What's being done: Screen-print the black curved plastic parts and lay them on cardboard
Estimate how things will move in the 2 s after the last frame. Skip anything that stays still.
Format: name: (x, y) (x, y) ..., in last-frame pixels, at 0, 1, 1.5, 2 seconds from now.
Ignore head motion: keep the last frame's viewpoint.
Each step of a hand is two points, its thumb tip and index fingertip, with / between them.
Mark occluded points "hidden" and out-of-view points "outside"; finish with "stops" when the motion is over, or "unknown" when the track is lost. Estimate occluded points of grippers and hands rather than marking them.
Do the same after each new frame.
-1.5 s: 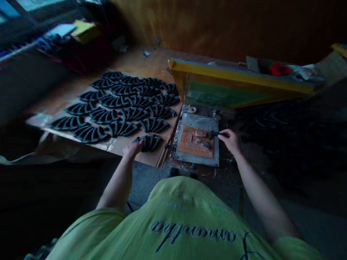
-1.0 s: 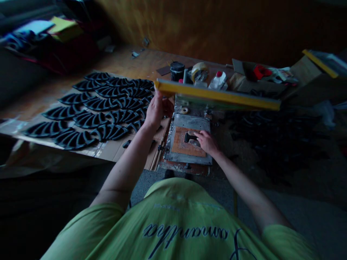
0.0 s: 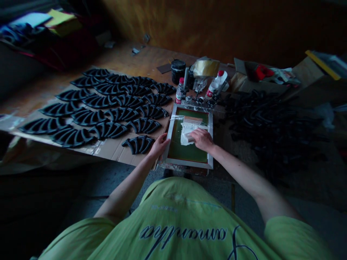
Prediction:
hinged screen-printing frame: (190, 137) (223, 86) stops
black curved plastic part: hidden (191, 137) (119, 146) (123, 146)
left hand: (170, 140)/(167, 135) (178, 115)/(183, 120) (131, 140)/(137, 146) (131, 144)/(127, 148)
right hand: (194, 140)/(191, 140) (195, 138)/(197, 139) (230, 153)/(223, 148) (232, 151)/(232, 150)

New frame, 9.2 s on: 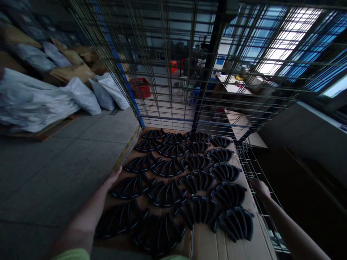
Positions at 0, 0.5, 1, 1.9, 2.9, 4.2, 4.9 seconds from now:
cardboard sheet with rows of black parts: (182, 195) (185, 188) stops
hinged wire rack shelf: (203, 65) (203, 65) (203, 65) (211, 69) (194, 169) (191, 181) (201, 189)
right hand: (248, 176)/(248, 180) (226, 146)/(224, 147) (232, 81)/(229, 73) (265, 46)/(261, 56) (210, 240)/(209, 239) (206, 241)/(204, 242) outside/(309, 259)

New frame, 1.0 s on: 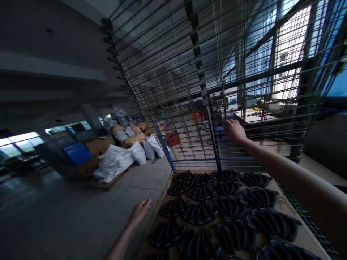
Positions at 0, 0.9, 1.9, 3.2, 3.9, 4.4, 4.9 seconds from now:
hinged wire rack shelf: (209, 90) (211, 121) (228, 222) (223, 233) (234, 239) (316, 244) (316, 244)
left hand: (155, 200)/(155, 203) (165, 207)/(167, 211) outside outside outside unknown
right hand: (225, 126)/(223, 121) (215, 120)/(226, 116) outside outside unknown

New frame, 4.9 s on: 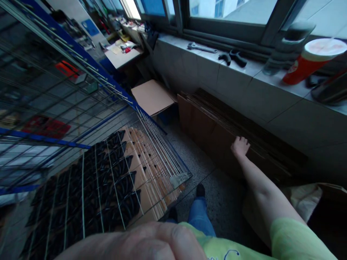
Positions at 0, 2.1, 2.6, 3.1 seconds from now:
bare taped cardboard sheet: (225, 144) hidden hidden outside
left hand: (127, 251)/(154, 234) outside unknown

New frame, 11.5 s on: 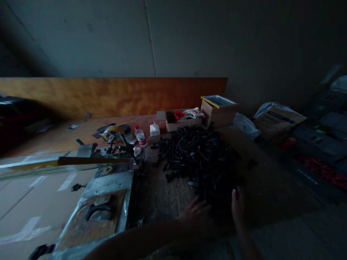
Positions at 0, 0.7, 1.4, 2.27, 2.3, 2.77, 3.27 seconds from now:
heap of black plastic parts: (201, 162) (200, 161) (201, 161) (196, 160) (195, 161) (192, 163) (191, 164)
left hand: (204, 235)/(211, 220) (185, 210)/(192, 202) (189, 218)/(193, 206) (167, 199)/(171, 196) (166, 199)/(170, 196) (147, 214)/(150, 215) (123, 234)/(128, 235)

